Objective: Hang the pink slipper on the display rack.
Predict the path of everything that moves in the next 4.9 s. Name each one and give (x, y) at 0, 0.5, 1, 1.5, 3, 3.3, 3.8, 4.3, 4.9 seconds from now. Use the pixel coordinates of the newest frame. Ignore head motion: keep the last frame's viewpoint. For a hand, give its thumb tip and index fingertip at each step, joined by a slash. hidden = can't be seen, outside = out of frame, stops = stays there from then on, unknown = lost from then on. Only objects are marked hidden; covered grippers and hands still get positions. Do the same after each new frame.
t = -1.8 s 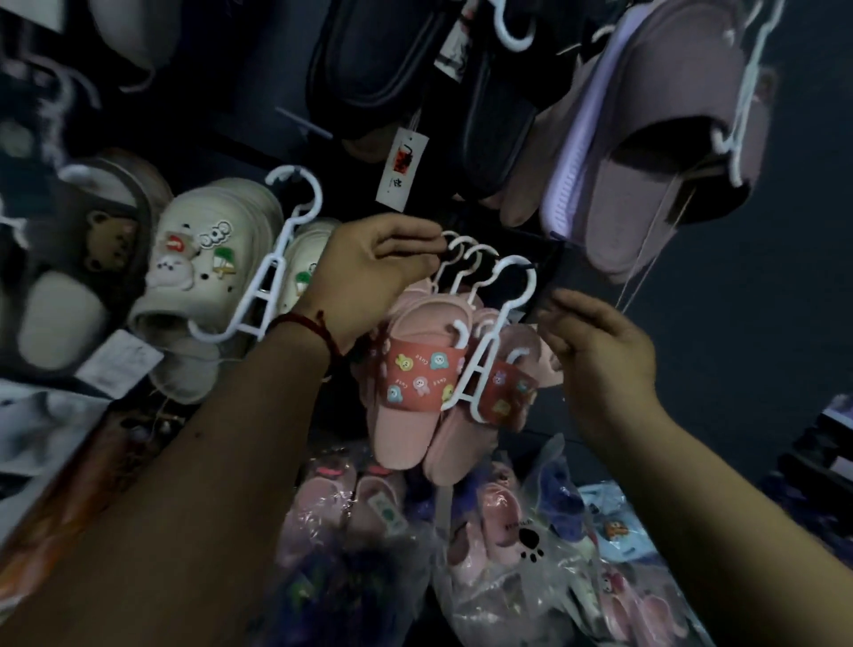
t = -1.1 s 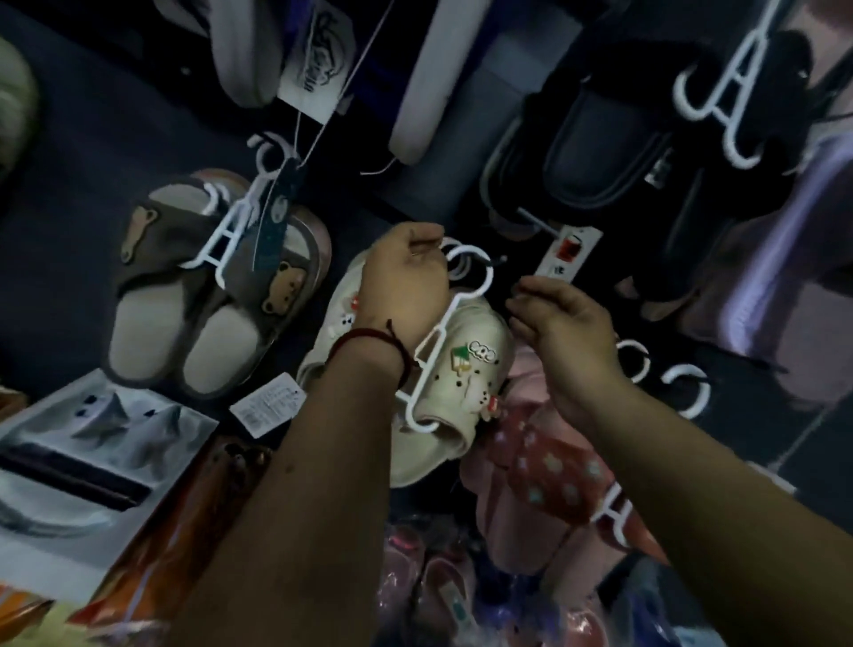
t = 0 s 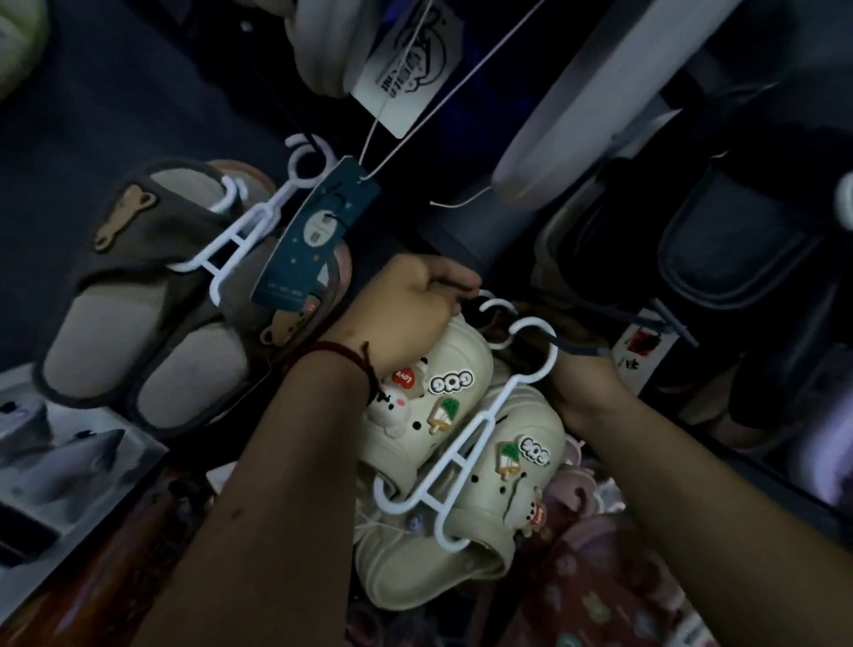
cream clogs with charms on a hanger: (453, 454) (445, 454) (465, 466) (461, 464) (461, 471) (461, 468) outside stops
black slippers on a hanger: (746, 240) (746, 240) (746, 240) (746, 240) (746, 240) (746, 240) (746, 240) (746, 240) (777, 261)
left hand: (451, 296)/(482, 285) (486, 287)/(504, 275) (521, 330)/(531, 326) (506, 326)/(508, 334) (529, 325)/(534, 323) (534, 306)/(535, 316) (606, 369)/(598, 332) outside outside
right hand: (532, 323)/(511, 318) (527, 329)/(515, 319) (565, 346)/(546, 340) (554, 347)/(541, 342) (558, 341)/(551, 345) (562, 340)/(552, 349) (643, 376)/(645, 341) outside outside

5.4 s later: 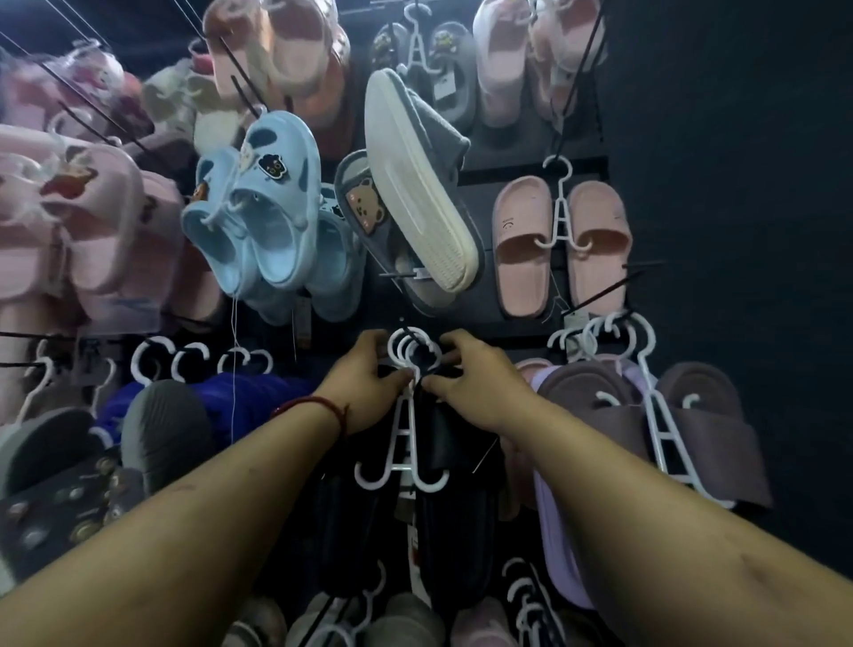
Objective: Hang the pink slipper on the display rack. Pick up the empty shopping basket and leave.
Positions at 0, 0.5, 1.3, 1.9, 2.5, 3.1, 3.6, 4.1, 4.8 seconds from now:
black slippers on a hanger: (407, 480) (416, 480) (413, 481) (418, 481) (412, 480) (403, 501) (403, 501) hidden hidden
left hand: (410, 375)/(389, 335) (403, 369)/(401, 340) (397, 370)/(403, 344) (408, 399)/(386, 379) (401, 387)/(375, 361) (322, 474)/(292, 413) outside unknown
right hand: (423, 376)/(437, 343) (417, 355)/(422, 348) (422, 344)/(416, 342) (416, 379)/(430, 377) (412, 376)/(432, 377) (394, 433)/(427, 382) outside unknown

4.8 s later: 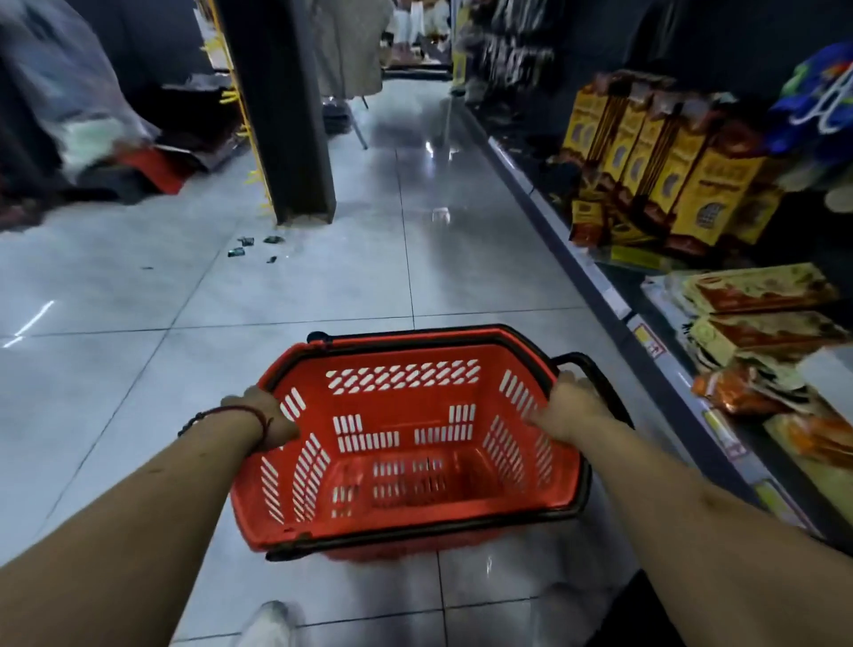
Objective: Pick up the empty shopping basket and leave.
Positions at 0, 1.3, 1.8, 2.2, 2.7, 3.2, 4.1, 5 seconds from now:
red shopping basket: (411, 447) outside outside outside outside outside outside (431, 88)
left hand: (308, 425)/(258, 403) outside outside outside outside outside outside (405, 74)/(404, 77)
right hand: (518, 414)/(566, 384) outside outside outside outside outside outside (458, 78)/(470, 78)

